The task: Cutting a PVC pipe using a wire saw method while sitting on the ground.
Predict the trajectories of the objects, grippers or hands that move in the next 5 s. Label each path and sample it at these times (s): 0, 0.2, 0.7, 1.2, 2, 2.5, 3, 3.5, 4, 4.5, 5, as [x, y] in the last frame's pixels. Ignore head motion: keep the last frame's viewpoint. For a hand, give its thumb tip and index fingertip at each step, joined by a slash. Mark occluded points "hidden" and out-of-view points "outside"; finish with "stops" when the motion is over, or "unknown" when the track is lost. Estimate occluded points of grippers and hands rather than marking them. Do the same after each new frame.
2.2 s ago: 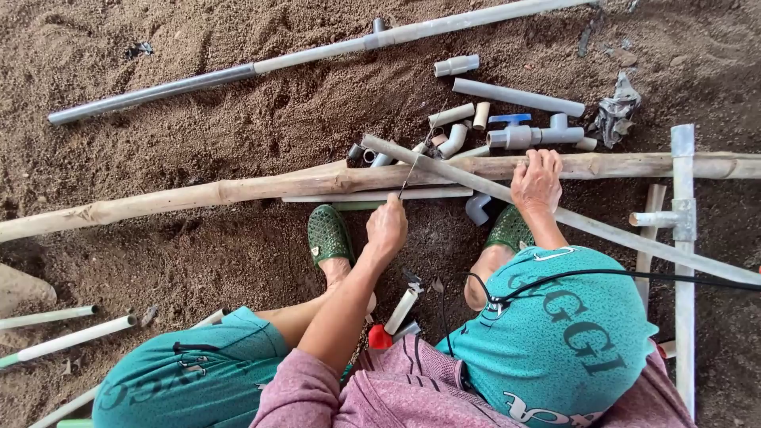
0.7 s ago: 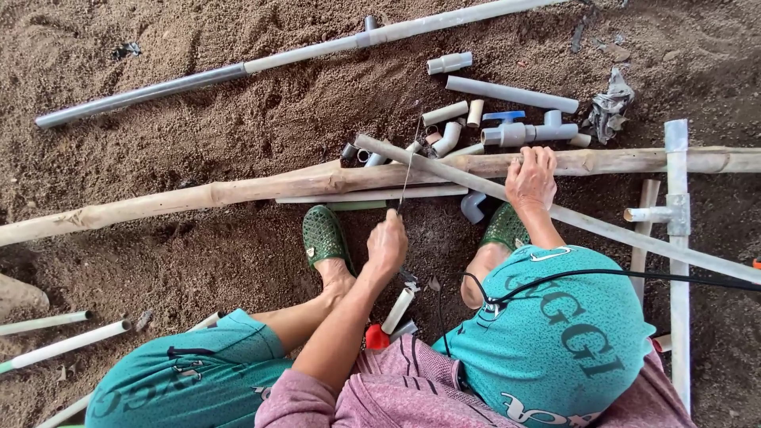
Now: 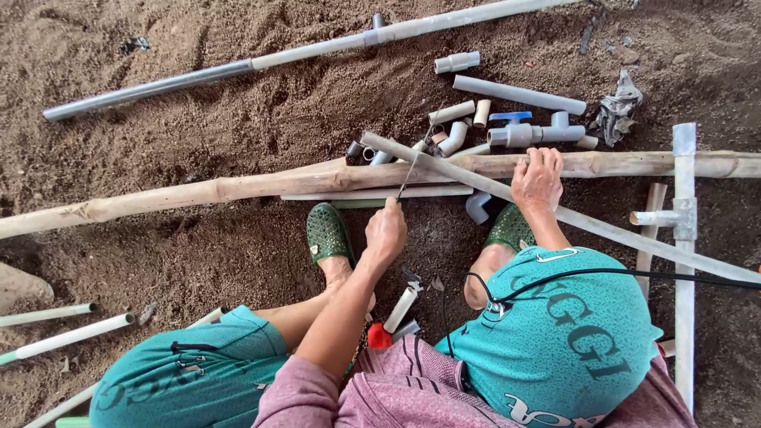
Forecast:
thin hacksaw blade: [419, 152] [419, 155] [414, 163] [413, 169] [419, 153] [417, 157] [414, 166] [414, 170] stops
left hand: [398, 207]/[396, 214] [403, 209]/[403, 216] [397, 218]/[399, 226] [398, 223]/[399, 229] [401, 208]/[398, 213] [400, 212]/[401, 217] [400, 220]/[400, 227] [399, 225]/[400, 231] stops

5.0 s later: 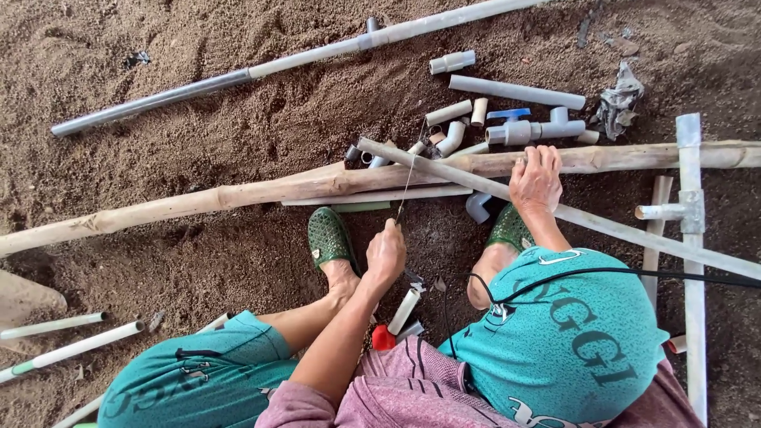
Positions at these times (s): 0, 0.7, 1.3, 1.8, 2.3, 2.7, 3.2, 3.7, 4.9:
thin hacksaw blade: [410, 172] [422, 144] [412, 167] [408, 176] [410, 174] [409, 173] [411, 172] [412, 171] [417, 152]
left hand: [397, 229]/[396, 234] [400, 198]/[400, 206] [398, 221]/[397, 225] [397, 232]/[395, 235] [397, 229]/[397, 235] [400, 229]/[398, 237] [401, 229]/[399, 234] [402, 227]/[400, 233] [401, 206]/[399, 214]

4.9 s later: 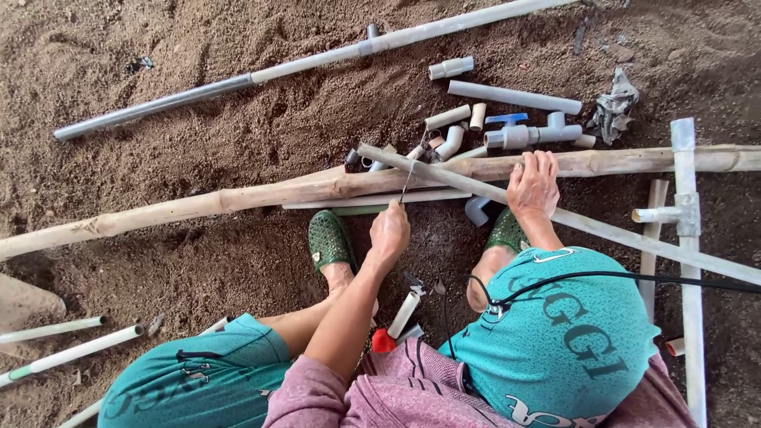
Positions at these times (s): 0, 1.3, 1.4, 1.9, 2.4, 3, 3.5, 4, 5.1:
left hand: [401, 209]/[399, 216] [402, 210]/[398, 217] [402, 199]/[401, 208] [401, 203]/[399, 212] [401, 202]/[400, 211] [392, 217]/[395, 189] [390, 218]/[396, 201] [387, 225]/[393, 213] [386, 230]/[390, 228]

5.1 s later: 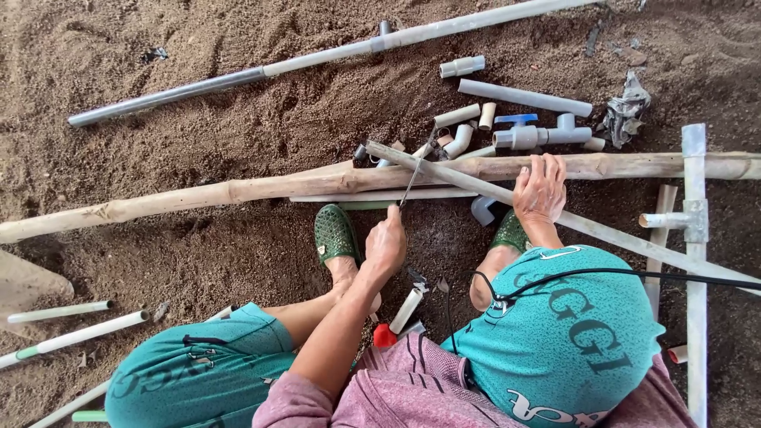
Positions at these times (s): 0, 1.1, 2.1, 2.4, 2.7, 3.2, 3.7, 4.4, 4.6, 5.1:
thin hacksaw blade: [420, 160] [417, 167] [419, 168] [424, 154] [424, 157] [423, 156] [417, 170] [423, 158] [419, 170] [430, 146]
left hand: [393, 224]/[397, 223] [393, 233]/[396, 231] [401, 227]/[399, 231] [399, 210]/[402, 214] [404, 213]/[405, 220] [402, 212]/[403, 221] [399, 227]/[400, 233] [403, 212]/[405, 220] [401, 226]/[400, 233] [408, 202]/[408, 210]

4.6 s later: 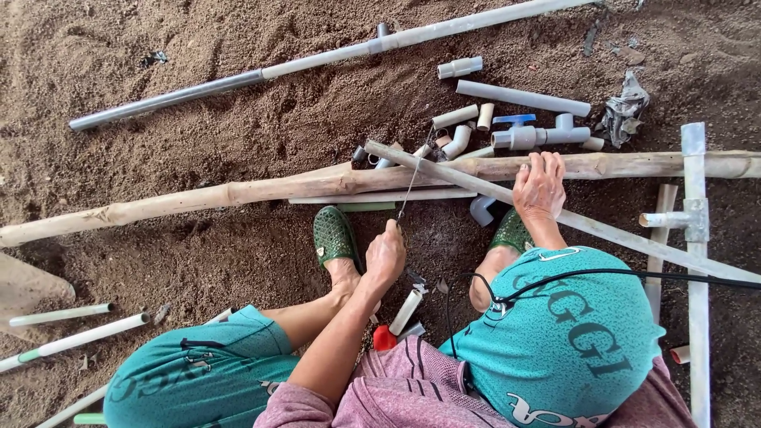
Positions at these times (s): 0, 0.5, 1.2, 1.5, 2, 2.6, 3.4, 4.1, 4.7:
thin hacksaw blade: [415, 174] [427, 149] [421, 156] [426, 147] [416, 167] [422, 158] [428, 147] [423, 154] [418, 169]
left hand: [398, 231]/[397, 237] [404, 206]/[405, 214] [401, 211]/[403, 218] [403, 204]/[405, 212] [398, 222]/[398, 230] [402, 213]/[403, 221] [405, 204]/[407, 211] [402, 209]/[404, 216] [399, 224]/[401, 232]

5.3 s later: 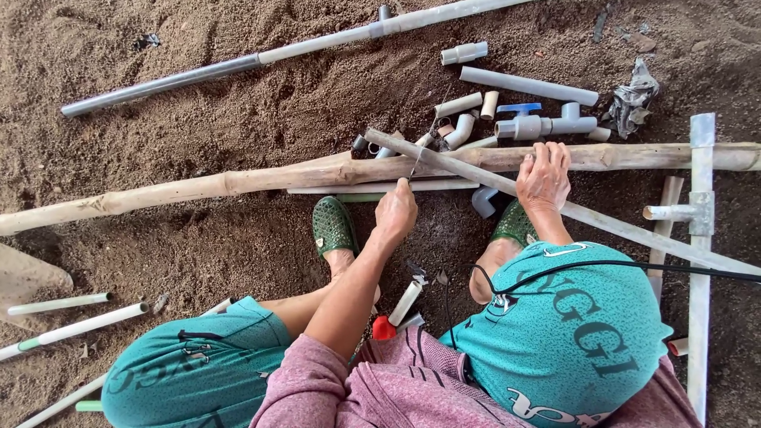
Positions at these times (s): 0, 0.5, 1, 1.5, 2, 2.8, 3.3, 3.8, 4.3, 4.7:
thin hacksaw blade: [429, 132] [414, 166] [427, 136] [419, 153] [423, 145] [430, 127] [412, 165] [428, 130] [413, 165] [427, 134]
left hand: [407, 189]/[406, 198] [394, 222]/[397, 229] [406, 194]/[405, 202] [400, 208]/[401, 216] [402, 201]/[403, 202] [409, 186]/[408, 191] [397, 221]/[396, 228] [409, 186]/[407, 193] [398, 221]/[396, 229] [408, 191]/[406, 197]

